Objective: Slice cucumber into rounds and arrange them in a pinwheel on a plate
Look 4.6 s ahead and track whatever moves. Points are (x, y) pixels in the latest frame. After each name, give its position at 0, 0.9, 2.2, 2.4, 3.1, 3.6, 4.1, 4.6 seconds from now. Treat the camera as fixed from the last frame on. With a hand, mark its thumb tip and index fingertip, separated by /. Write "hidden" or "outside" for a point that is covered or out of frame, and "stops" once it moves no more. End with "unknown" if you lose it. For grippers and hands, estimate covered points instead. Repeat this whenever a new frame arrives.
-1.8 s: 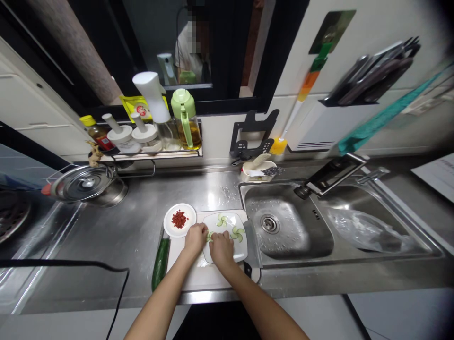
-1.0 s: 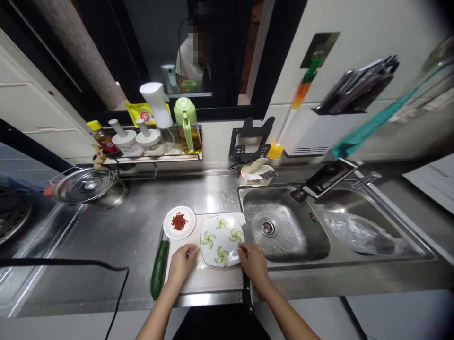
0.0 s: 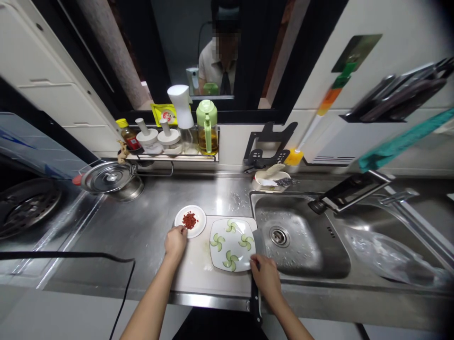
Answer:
small red chili piece: hidden (199, 239) (220, 242) stops
left hand: (184, 229)/(185, 229) (198, 240)/(199, 242) (216, 244)/(217, 247) stops
right hand: (253, 260)/(251, 260) (249, 257)/(245, 256) (224, 246)/(219, 245) stops

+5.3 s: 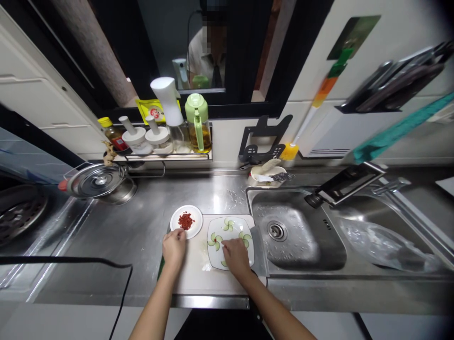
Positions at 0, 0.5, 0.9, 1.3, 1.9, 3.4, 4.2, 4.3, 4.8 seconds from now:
small red chili piece: hidden hidden hidden (200, 227) (229, 227) stops
left hand: (182, 232)/(184, 232) (180, 227)/(181, 225) (179, 228)/(181, 228) (198, 228)/(199, 228) (226, 226)/(228, 227) (221, 227)/(223, 224) (183, 226)/(184, 226) stops
right hand: (225, 247)/(221, 243) (226, 248)/(222, 245) (227, 248)/(223, 245) (233, 245)/(229, 242) (234, 234)/(231, 229) (234, 234)/(230, 227) (233, 243)/(230, 239) stops

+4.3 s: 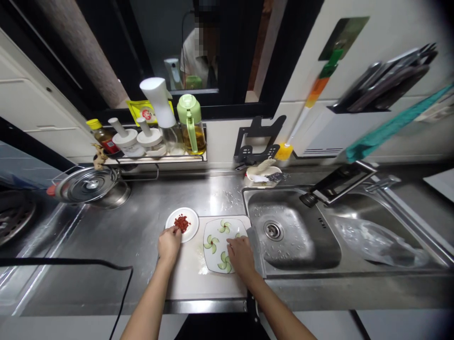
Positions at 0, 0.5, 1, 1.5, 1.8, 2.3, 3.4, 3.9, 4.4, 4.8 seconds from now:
small red chili piece: hidden hidden (218, 239) (239, 247) (242, 244) (241, 240) stops
left hand: (178, 229)/(179, 228) (177, 231)/(178, 232) (216, 240)/(217, 242) (235, 246)/(236, 247) (239, 247)/(240, 247) (238, 242)/(240, 244) (239, 242)/(239, 247) (235, 244)/(237, 246) (182, 238)/(184, 238) (178, 229)/(180, 228)
right hand: (230, 246)/(227, 241) (229, 247)/(226, 244) (230, 246)/(226, 241) (244, 249)/(240, 249) (248, 248)/(244, 248) (246, 241)/(242, 241) (245, 242)/(241, 241) (248, 241)/(243, 239) (241, 245)/(237, 244) (237, 249)/(232, 248)

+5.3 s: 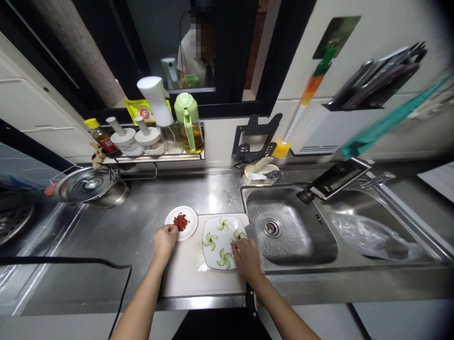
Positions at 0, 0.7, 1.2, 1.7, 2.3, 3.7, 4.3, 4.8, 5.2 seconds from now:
left hand: (175, 226)/(176, 229) (222, 253)/(224, 261) (221, 258)/(224, 260) (221, 261)/(225, 261) (221, 260)/(224, 261) (213, 258)/(208, 251) (214, 258)/(209, 251) (206, 256)/(201, 249) (199, 263)/(194, 254)
right hand: (235, 246)/(231, 245) (229, 258)/(228, 258) (229, 258)/(228, 259) (229, 258)/(227, 261) (230, 259)/(227, 258) (251, 258)/(246, 251) (252, 255)/(246, 251) (247, 251)/(242, 247) (244, 252)/(242, 251)

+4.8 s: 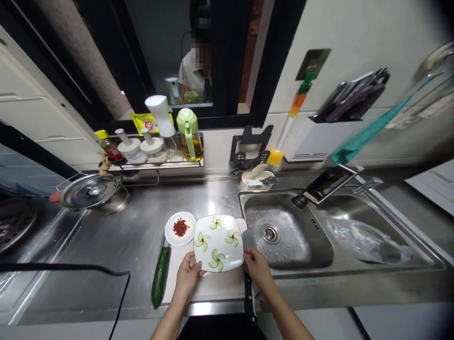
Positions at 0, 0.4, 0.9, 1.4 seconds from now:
left hand: (205, 259)/(200, 253) (198, 265)/(194, 257) (196, 267)/(192, 259) (197, 271)/(194, 261)
right hand: (245, 254)/(240, 251) (241, 254)/(239, 254) (236, 256)/(240, 258) (231, 260)/(232, 248)

